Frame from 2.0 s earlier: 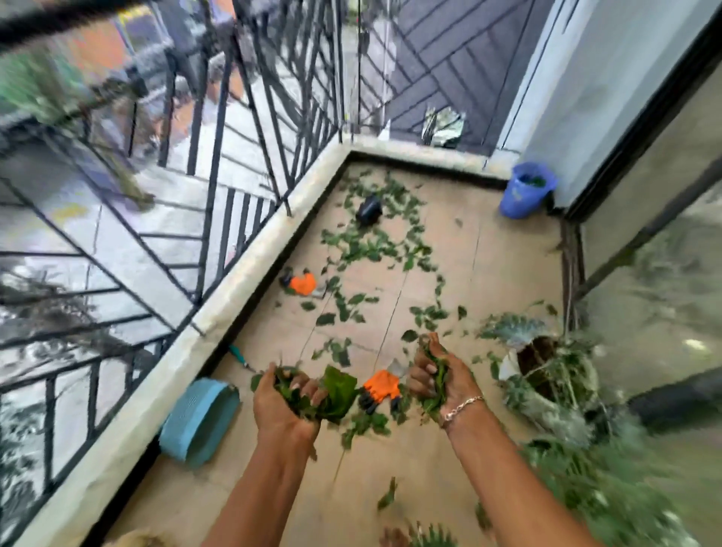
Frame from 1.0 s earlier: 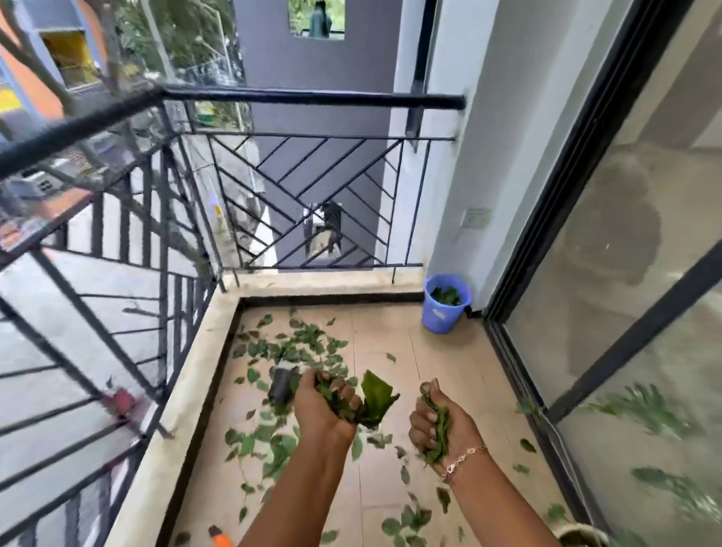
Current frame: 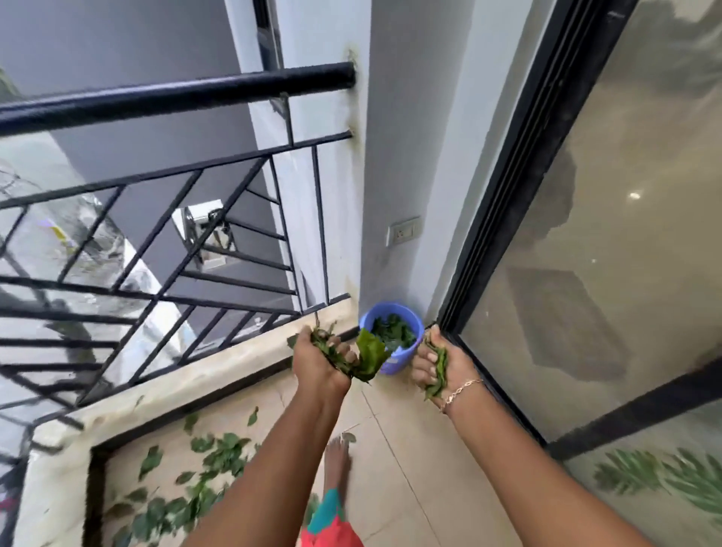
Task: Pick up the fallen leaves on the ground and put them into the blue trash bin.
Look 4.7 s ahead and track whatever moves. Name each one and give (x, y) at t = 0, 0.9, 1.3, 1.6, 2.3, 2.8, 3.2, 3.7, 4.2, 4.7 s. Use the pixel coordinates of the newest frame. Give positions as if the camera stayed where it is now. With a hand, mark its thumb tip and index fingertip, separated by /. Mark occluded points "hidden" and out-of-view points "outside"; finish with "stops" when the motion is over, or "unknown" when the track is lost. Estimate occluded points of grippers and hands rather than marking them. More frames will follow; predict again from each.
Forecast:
large handful of green leaves with one broad leaf: (352, 353) (381, 293) (390, 331) (389, 337) hidden hidden hidden hidden hidden hidden
small handful of green leaves: (438, 369) (419, 305) (401, 333) hidden hidden hidden hidden hidden hidden hidden
left hand: (314, 326)/(322, 340) (366, 280)/(371, 279) (388, 317)/(382, 317) (388, 342)/(386, 321) (436, 310)/(440, 285) (525, 500)/(546, 460) outside unknown
right hand: (426, 322)/(431, 344) (420, 295)/(419, 294) (408, 324)/(403, 327) (399, 332)/(402, 325) (455, 341)/(467, 328) outside outside unknown

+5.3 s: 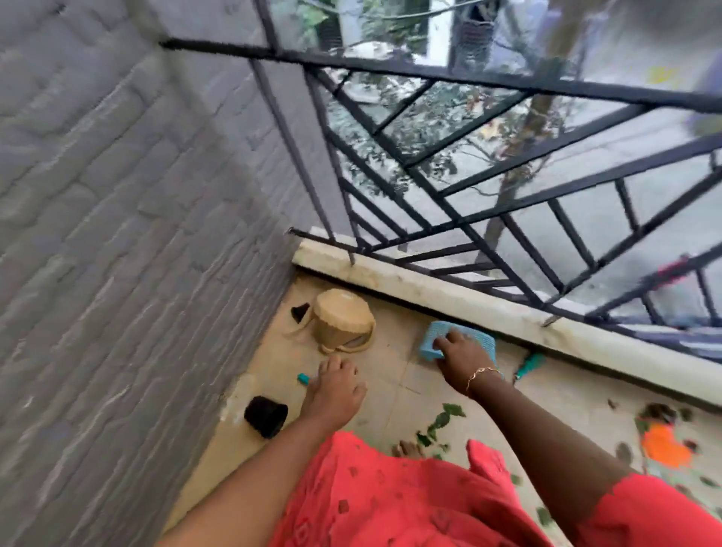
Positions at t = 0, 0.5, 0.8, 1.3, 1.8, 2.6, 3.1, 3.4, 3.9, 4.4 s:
crumpled bunch of dark green leaves: hidden hidden hidden hidden hidden hidden hidden (397, 458) (399, 442) (411, 443)
left hand: (362, 376)/(354, 367) (357, 335)/(357, 326) (362, 381)/(358, 373) (369, 462)/(366, 459) (366, 475)/(368, 470) (367, 427)/(365, 416) (393, 443)/(394, 442) (402, 454)/(408, 458) (403, 437)/(402, 441) (416, 430)/(417, 441)
right hand: (436, 354)/(435, 341) (450, 398)/(462, 390) (415, 484)/(432, 482) (383, 542)/(390, 532) (370, 500)/(368, 508) (397, 483)/(396, 483) (409, 461)/(407, 456) (400, 457)/(396, 453) (423, 459)/(439, 435) (415, 444)/(413, 441)

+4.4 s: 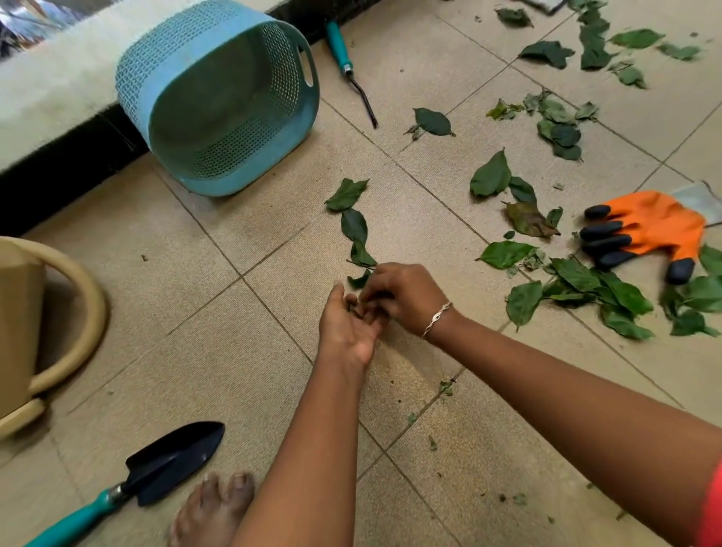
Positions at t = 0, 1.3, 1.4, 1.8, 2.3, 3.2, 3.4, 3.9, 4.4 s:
crumpled bunch of dark green leaves: (363, 309) (393, 312) (392, 312) (373, 323) (409, 314) (477, 299) (501, 270) (521, 184) (509, 165)
left hand: (345, 284)/(364, 290) (376, 272)/(399, 279) (375, 275)/(401, 280) (362, 271)/(370, 280) (368, 286)/(364, 292) (475, 255)/(490, 271) (499, 237)/(518, 242) (551, 170)/(563, 180) (512, 197)/(482, 170)
right hand: (371, 300)/(363, 301) (385, 287)/(374, 282) (382, 290)/(374, 286) (432, 287)/(428, 270) (430, 292)/(431, 285) (473, 261)/(463, 242) (517, 256)/(523, 202) (533, 232)/(512, 214) (537, 235)/(521, 215)

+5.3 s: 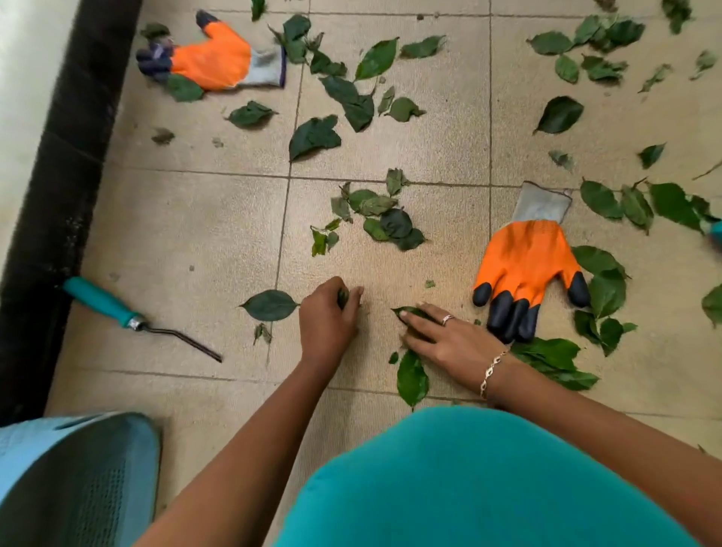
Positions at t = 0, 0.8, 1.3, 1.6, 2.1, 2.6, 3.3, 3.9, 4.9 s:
crumpled bunch of dark green leaves: (342, 298) (335, 332) (338, 319) (359, 332) (308, 310) (336, 296) (279, 302) (244, 335) (214, 364)
left hand: (357, 286)/(345, 305) (318, 282)/(336, 302) (369, 308)/(358, 299) (369, 329)/(353, 321) (316, 298)/(309, 298) (337, 262)/(341, 263) (270, 271)/(271, 286) (236, 305)/(244, 307) (193, 334)/(194, 357)
right hand: (424, 340)/(402, 334) (375, 340)/(362, 304) (397, 344)/(399, 353) (437, 298)/(417, 285) (406, 229)/(388, 209) (395, 255)/(382, 253) (307, 266)/(300, 237) (294, 285)/(276, 284) (288, 361)/(260, 346)

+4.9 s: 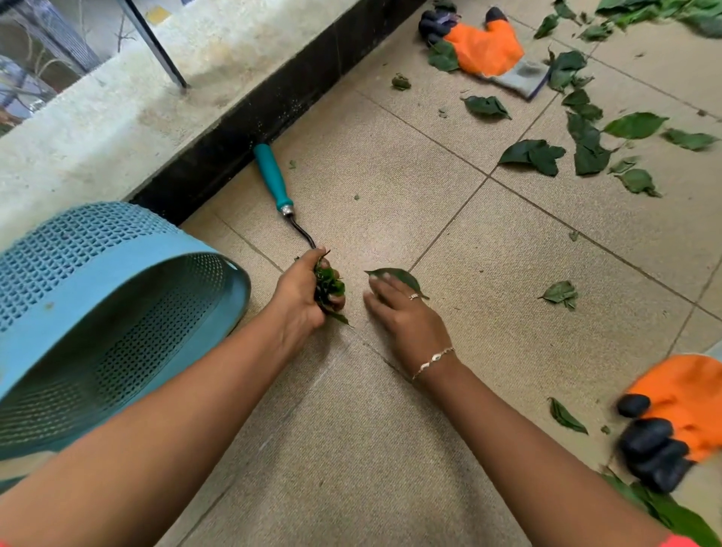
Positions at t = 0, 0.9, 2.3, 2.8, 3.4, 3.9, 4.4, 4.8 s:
crumpled bunch of dark green leaves: (328, 286) (420, 291) (569, 349) (575, 373) (581, 378) (692, 339) outside outside
clump of broad green leaves: (586, 527) (586, 527) (586, 527) (586, 527) (574, 509) (630, 475) outside outside
left hand: (327, 249)/(323, 267) (427, 257)/(432, 268) (619, 318)/(603, 340) (614, 362)/(625, 383) (623, 362)/(626, 378) outside outside outside
right hand: (378, 331)/(367, 301) (446, 269)/(455, 256) (571, 395)/(607, 352) (633, 385)/(644, 379) outside/(590, 473) (701, 496)/(682, 476) outside outside

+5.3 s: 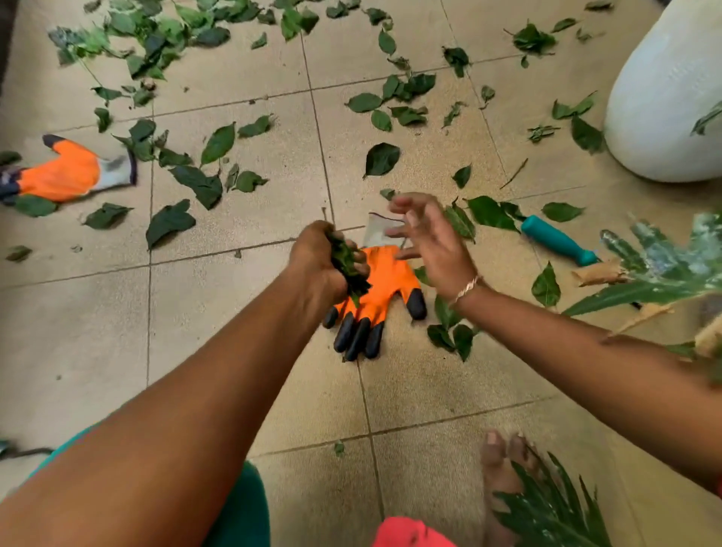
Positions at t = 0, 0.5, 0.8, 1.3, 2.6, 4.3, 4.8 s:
crumpled bunch of dark green leaves: (347, 266) (287, 257) (259, 228) (231, 260) (290, 381) (406, 286) (460, 274)
orange gardening glove with black fingertips: (378, 282) (327, 281) (276, 297) (275, 299) (227, 392) stops
small cluster of oval green leaves: (449, 321) (449, 321) (449, 321) (449, 321) (449, 321) (444, 286) hidden
left hand: (340, 229)/(341, 234) (278, 220)/(271, 227) (245, 193)/(233, 199) (212, 225)/(206, 233) (278, 346)/(279, 359) (397, 243)/(408, 253) (450, 236)/(461, 243)
right hand: (395, 216)/(386, 204) (334, 260)/(334, 246) (361, 267)/(352, 242) (322, 278)/(313, 266) (372, 384)/(343, 376) (419, 270)/(432, 281) unknown

